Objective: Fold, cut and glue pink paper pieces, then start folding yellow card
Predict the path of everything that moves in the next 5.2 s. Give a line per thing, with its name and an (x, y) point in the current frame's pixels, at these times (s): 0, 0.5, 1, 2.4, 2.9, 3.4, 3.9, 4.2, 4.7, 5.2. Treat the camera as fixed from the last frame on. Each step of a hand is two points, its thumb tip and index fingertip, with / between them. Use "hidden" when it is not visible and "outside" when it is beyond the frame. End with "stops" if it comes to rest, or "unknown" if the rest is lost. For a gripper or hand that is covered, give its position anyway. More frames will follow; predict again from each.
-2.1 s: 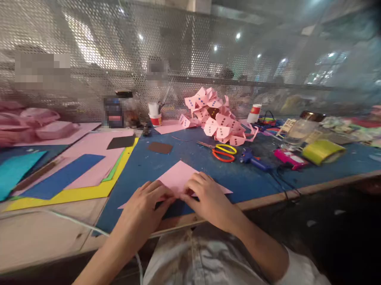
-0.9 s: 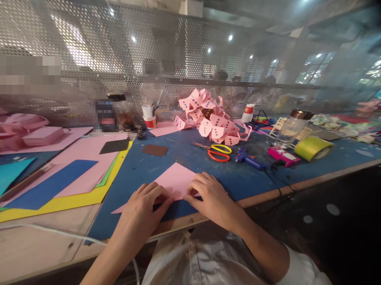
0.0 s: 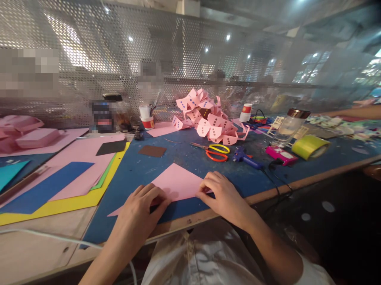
left hand: (170, 198)/(163, 202) (171, 198)/(165, 202) (171, 198)/(164, 202) (163, 200)/(158, 203) (145, 205)/(138, 207) (136, 207)/(131, 207) (130, 206)/(121, 212) (130, 205)/(118, 213) (126, 205)/(117, 208) (124, 204)/(126, 203)
right hand: (199, 193)/(202, 194) (207, 191)/(209, 193) (210, 190)/(213, 191) (221, 187)/(223, 190) (222, 186)/(224, 190) (221, 187)/(224, 190) (221, 187)/(224, 190) (221, 187)/(224, 190) (223, 186)/(223, 188) (225, 187)/(221, 187)

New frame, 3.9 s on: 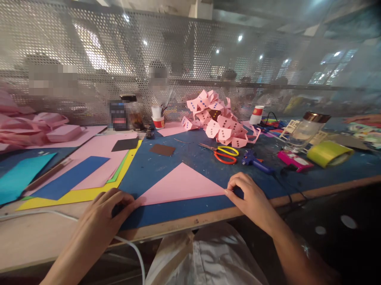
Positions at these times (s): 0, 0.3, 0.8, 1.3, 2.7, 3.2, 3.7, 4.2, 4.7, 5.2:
left hand: (141, 201)/(132, 205) (141, 200)/(129, 206) (137, 199)/(129, 201) (136, 198)/(138, 198) (176, 197)/(175, 200) stops
right hand: (230, 189)/(233, 193) (230, 189)/(233, 193) (231, 189)/(232, 191) (234, 189)/(229, 190) (185, 197)/(186, 197) (198, 193)/(197, 194) (218, 192)/(215, 192) (237, 188)/(236, 191) (206, 193)/(205, 195) (201, 196)/(200, 196)

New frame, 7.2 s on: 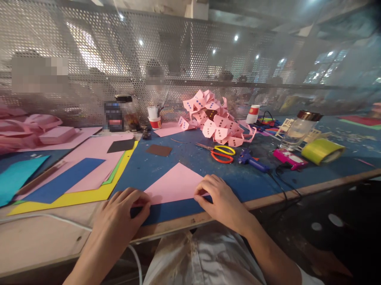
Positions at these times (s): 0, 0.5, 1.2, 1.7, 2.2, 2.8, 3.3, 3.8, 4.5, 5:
pink paper triangle: (179, 184) (178, 185) (178, 185) (177, 185) (178, 185) (177, 180) (173, 147) (169, 156) (168, 161) (168, 160)
left hand: (149, 203)/(148, 203) (140, 204)/(139, 204) (124, 207)/(124, 207) (116, 206)/(116, 206) (154, 205)/(157, 202) (153, 195)/(153, 199) (153, 146)/(155, 146) unknown
right hand: (198, 196)/(198, 197) (198, 196)/(198, 198) (198, 196)/(198, 197) (198, 196)/(198, 197) (197, 196)/(197, 196) (190, 192)/(193, 190) (187, 140)/(188, 143) (179, 164)/(182, 165) (179, 168)/(181, 168) (179, 167)/(183, 168)

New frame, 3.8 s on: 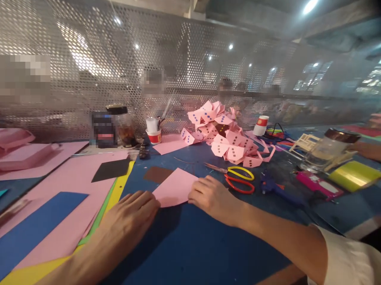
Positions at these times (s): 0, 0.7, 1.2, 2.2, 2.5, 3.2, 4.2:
pink paper triangle: (177, 188) (175, 196) (176, 195) (176, 194) (177, 194) stops
right hand: (191, 200)/(193, 200) (191, 206)/(193, 206) (191, 204)/(195, 204) (193, 202)/(196, 201) (195, 201)/(197, 201) (204, 199)/(204, 198) (206, 203)/(206, 200)

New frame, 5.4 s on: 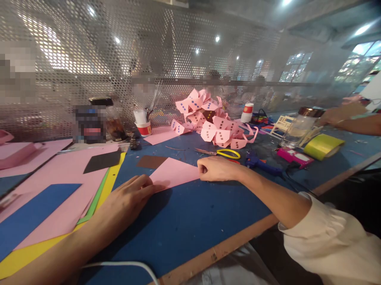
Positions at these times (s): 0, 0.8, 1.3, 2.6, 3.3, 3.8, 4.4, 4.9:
left hand: (153, 191)/(166, 187) (154, 191)/(167, 187) (153, 191)/(167, 186) (159, 189)/(164, 189) (169, 184)/(166, 186) (169, 184)/(169, 187) (161, 188)/(163, 187) (158, 189)/(158, 190)
right hand: (204, 177)/(203, 176) (208, 175)/(208, 174) (213, 172)/(212, 173) (187, 179)/(186, 179) stops

